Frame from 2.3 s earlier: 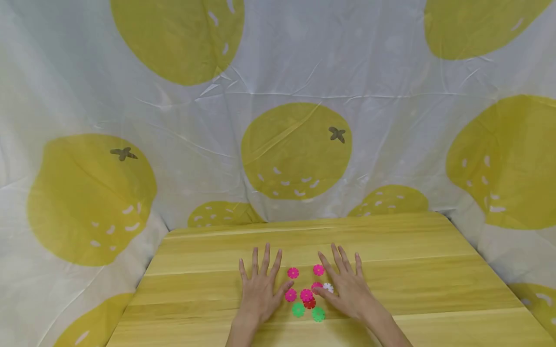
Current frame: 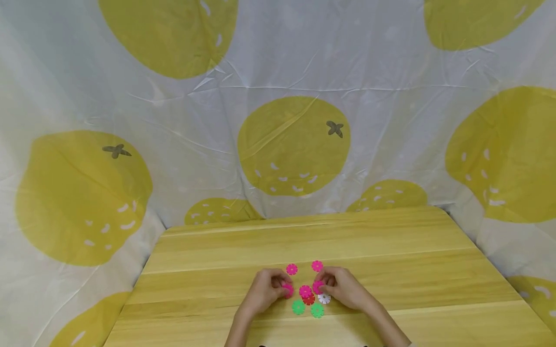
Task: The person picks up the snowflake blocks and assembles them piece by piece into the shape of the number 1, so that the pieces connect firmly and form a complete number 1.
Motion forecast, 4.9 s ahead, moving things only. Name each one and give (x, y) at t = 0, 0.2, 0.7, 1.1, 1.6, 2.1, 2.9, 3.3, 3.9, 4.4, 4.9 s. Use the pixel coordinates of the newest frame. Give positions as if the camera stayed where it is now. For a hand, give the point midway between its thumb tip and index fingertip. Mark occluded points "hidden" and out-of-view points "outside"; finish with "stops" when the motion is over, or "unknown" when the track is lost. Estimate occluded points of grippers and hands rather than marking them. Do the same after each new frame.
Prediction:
pink snowflake block: (288, 289) (288, 286) (293, 279) (295, 276) (297, 276) (298, 274) (300, 274) (298, 275) (295, 276) stops
pink snowflake block: (319, 286) (317, 284) (313, 277) (310, 276) (309, 274) (308, 273) (308, 274) (309, 275) (306, 276) (304, 277) (301, 278)
left hand: (285, 290) (286, 286) (290, 279) stops
right hand: (311, 287) (310, 284) (308, 278) (305, 274) (304, 271) (304, 271) (304, 272) (303, 273) (300, 275) (300, 276) (310, 290)

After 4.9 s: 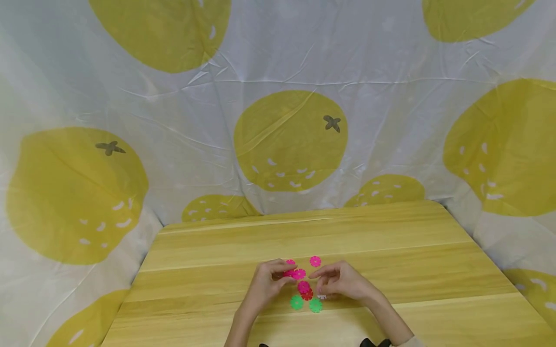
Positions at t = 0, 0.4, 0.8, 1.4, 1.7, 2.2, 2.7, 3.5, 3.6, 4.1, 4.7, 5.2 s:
green snowflake block: (315, 305) (315, 305) (315, 305) (317, 305) (319, 301) (312, 276) (312, 271) stops
right hand: (308, 286) (310, 300) (310, 306) (312, 310) (312, 304) (306, 276) (307, 271) stops

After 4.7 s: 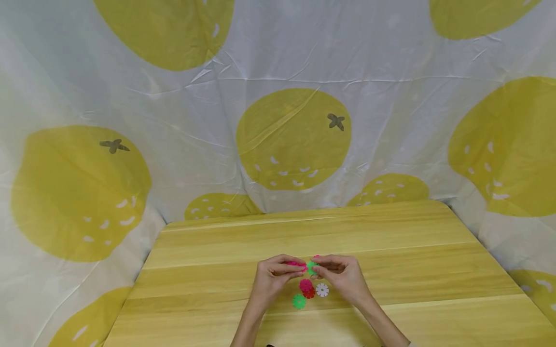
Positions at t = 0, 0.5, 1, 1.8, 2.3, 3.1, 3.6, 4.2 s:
pink snowflake block: (301, 268) (302, 269) hidden hidden hidden (292, 275) (291, 276) (289, 277)
green snowflake block: (311, 269) (311, 270) (313, 271) (312, 272) (310, 269) (305, 275) (304, 277) (300, 278)
right hand: (308, 267) (307, 268) (307, 269) (306, 269) (306, 267) (314, 273) (312, 282) (299, 286)

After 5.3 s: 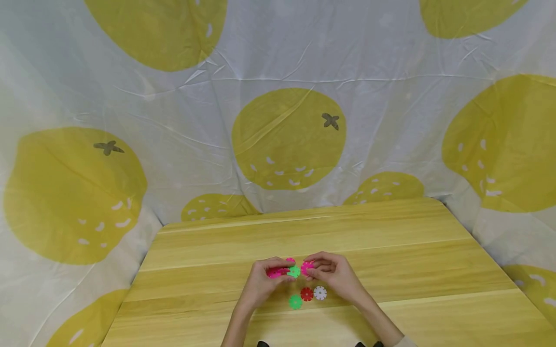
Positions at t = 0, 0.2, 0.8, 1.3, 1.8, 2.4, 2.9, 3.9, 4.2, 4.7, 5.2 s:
pink snowflake block: (307, 267) (306, 268) (303, 270) (303, 271) (302, 271) (302, 268) (299, 272) stops
right hand: (300, 269) (300, 269) (299, 270) (297, 272) (297, 273) (297, 268) (295, 269) (313, 283) (313, 291) stops

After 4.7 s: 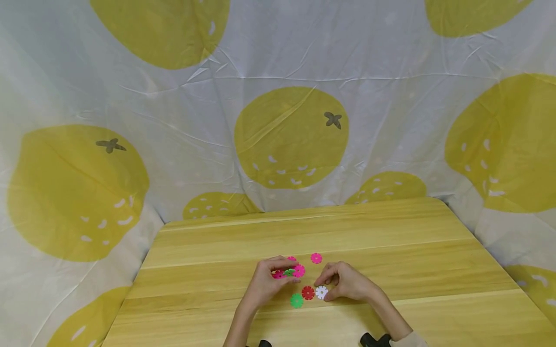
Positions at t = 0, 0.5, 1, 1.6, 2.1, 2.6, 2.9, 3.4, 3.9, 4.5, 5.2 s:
green snowflake block: (289, 272) (289, 272) (288, 271) (290, 273) (289, 272) (288, 273) (287, 273) (289, 275) (292, 272) (284, 273) (276, 273)
pink snowflake block: (299, 271) (298, 271) (298, 270) (301, 272) (300, 272) (298, 273) (298, 274) (300, 275) (302, 271) (294, 270) (285, 271)
white snowflake block: (321, 292) (322, 289) (320, 278) (314, 266) (309, 269) (306, 270) (305, 272) (306, 272) (311, 269) (303, 268) (295, 271)
right hand: (314, 295) (314, 294) (313, 279) (308, 266) (304, 269) (301, 273) (300, 273) (301, 273) (306, 265) (300, 267) (305, 270)

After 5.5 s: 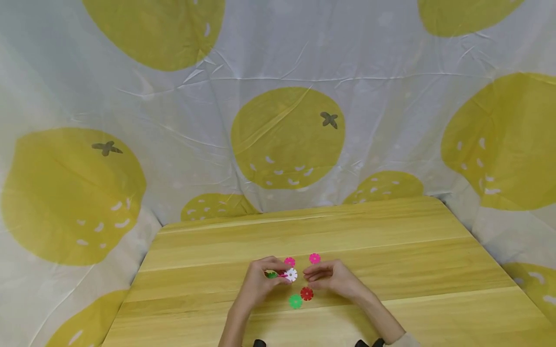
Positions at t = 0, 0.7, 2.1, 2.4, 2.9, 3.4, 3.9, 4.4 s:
pink snowflake block: (314, 258) (314, 258) (314, 263) (310, 266) (308, 269) (305, 270) stops
right hand: (302, 280) (310, 264) (306, 265) (304, 267) (302, 270) (300, 271) stops

